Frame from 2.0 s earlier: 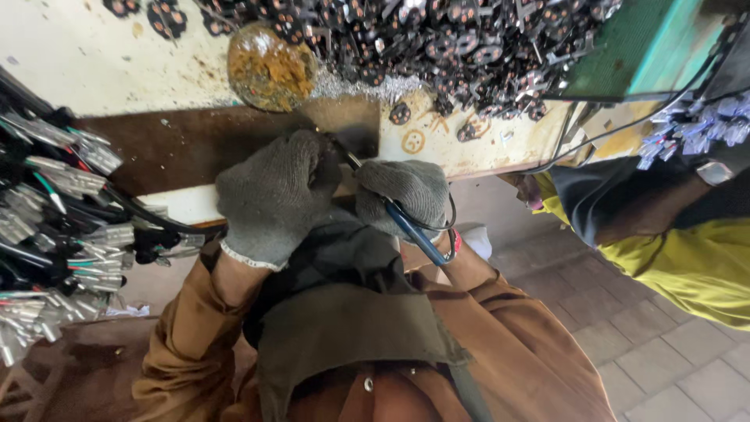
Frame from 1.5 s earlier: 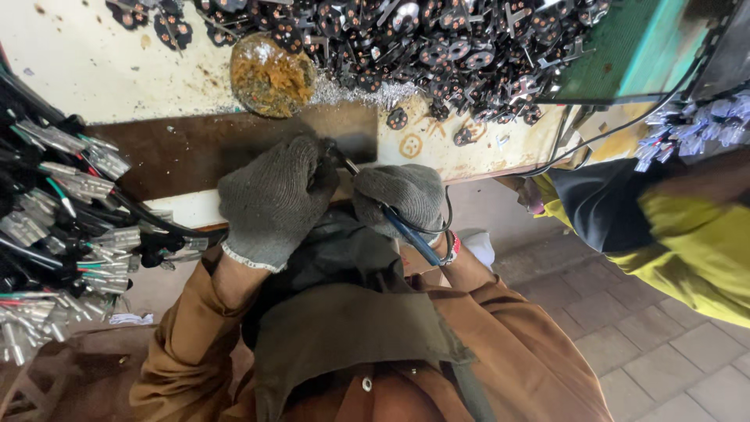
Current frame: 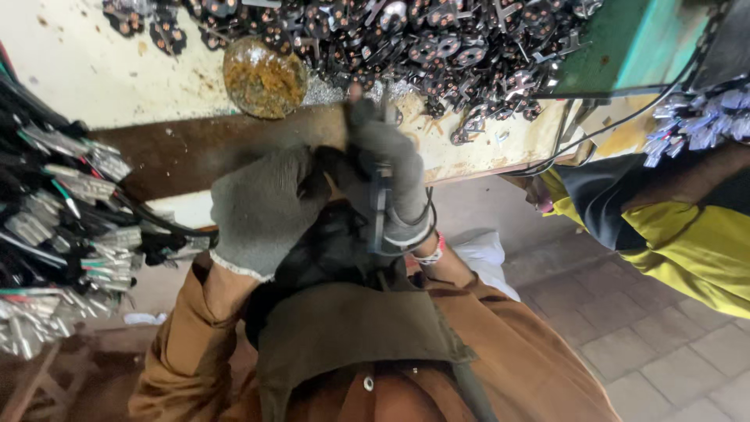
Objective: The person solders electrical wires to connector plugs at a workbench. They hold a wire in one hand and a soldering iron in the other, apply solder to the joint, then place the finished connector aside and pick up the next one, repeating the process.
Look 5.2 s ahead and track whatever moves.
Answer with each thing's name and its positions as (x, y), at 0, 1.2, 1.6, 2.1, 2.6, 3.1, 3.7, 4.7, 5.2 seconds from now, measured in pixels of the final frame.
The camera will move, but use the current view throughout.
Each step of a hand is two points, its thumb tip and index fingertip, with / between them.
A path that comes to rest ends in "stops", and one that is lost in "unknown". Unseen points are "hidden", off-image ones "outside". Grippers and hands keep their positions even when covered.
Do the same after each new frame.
blue-handled soldering iron: (382, 182) (395, 197) (399, 191) (391, 192) (397, 187) (405, 190) (369, 197) (374, 182) (391, 218)
black cable with coloured wires and round connector: (307, 170) (302, 168) (310, 168) (306, 162) (314, 163) (210, 71) (320, 165) (321, 150) (322, 150)
left hand: (325, 168)/(311, 170) (311, 197)/(310, 178) (315, 196)/(314, 181) (313, 189)/(314, 176) (317, 183)/(315, 173) (231, 105)/(231, 106) (314, 187)/(313, 177) (319, 168)/(310, 156) (320, 166)/(308, 162)
right hand: (339, 165)/(351, 150) (327, 187)/(338, 166) (332, 185)/(344, 169) (325, 175)/(347, 163) (340, 171)/(345, 168) (352, 171)/(369, 155) (332, 187)/(350, 166) (326, 167)/(349, 142) (361, 195)/(366, 179)

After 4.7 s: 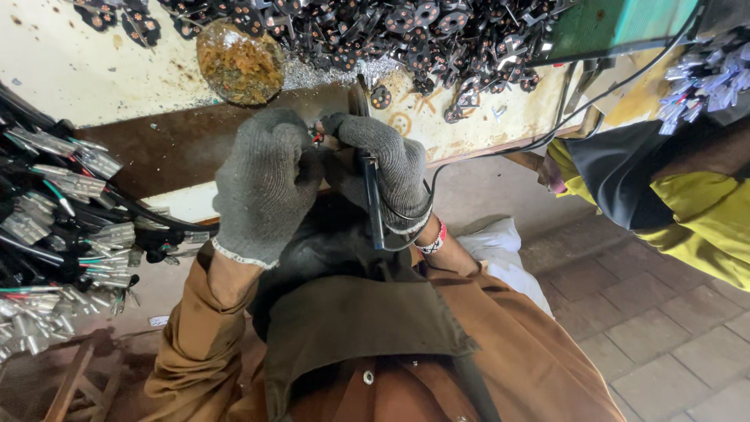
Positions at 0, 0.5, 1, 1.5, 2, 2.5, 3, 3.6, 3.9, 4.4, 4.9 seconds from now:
blue-handled soldering iron: (369, 168) (390, 203) (379, 204) (385, 200) (380, 206) (383, 192) (382, 199) (419, 174) (465, 160) (363, 152) (353, 181)
black cable with coloured wires and round connector: (314, 138) (314, 138) (316, 143) (315, 138) (317, 145) (314, 138) (315, 139) (281, 142) stops
left hand: (313, 157)/(302, 144) (314, 154)/(301, 150) (321, 162)/(308, 157) (315, 156)/(309, 146) (318, 167)/(310, 157) (316, 159)/(311, 148) (319, 166)/(307, 160) (277, 160)/(271, 163) (284, 163)/(275, 158) (275, 149)/(269, 155) (269, 143)/(269, 147)
right hand: (321, 156)/(340, 127) (359, 182)/(361, 165) (345, 197)/(354, 176) (354, 182)/(359, 171) (349, 199)/(347, 179) (354, 184)/(356, 170) (351, 187)/(355, 185) (400, 166)/(402, 173) (427, 112)/(438, 120) (337, 138)/(356, 118) (344, 157)/(341, 137)

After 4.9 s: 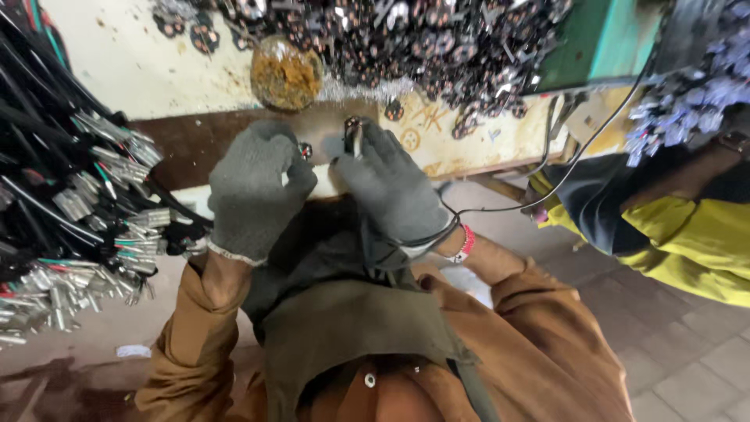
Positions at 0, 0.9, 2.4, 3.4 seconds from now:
blue-handled soldering iron: (362, 193) (409, 193) (389, 175) (436, 164)
black cable with coloured wires and round connector: (304, 151) (336, 165) (325, 164) hidden
left hand: (292, 152)/(293, 155) (339, 179)/(327, 173) (315, 189)/(306, 165) (252, 88)/(237, 42)
right hand: (354, 172)/(354, 152) (372, 187)/(377, 172) (351, 167)/(376, 148) (413, 135)/(397, 144)

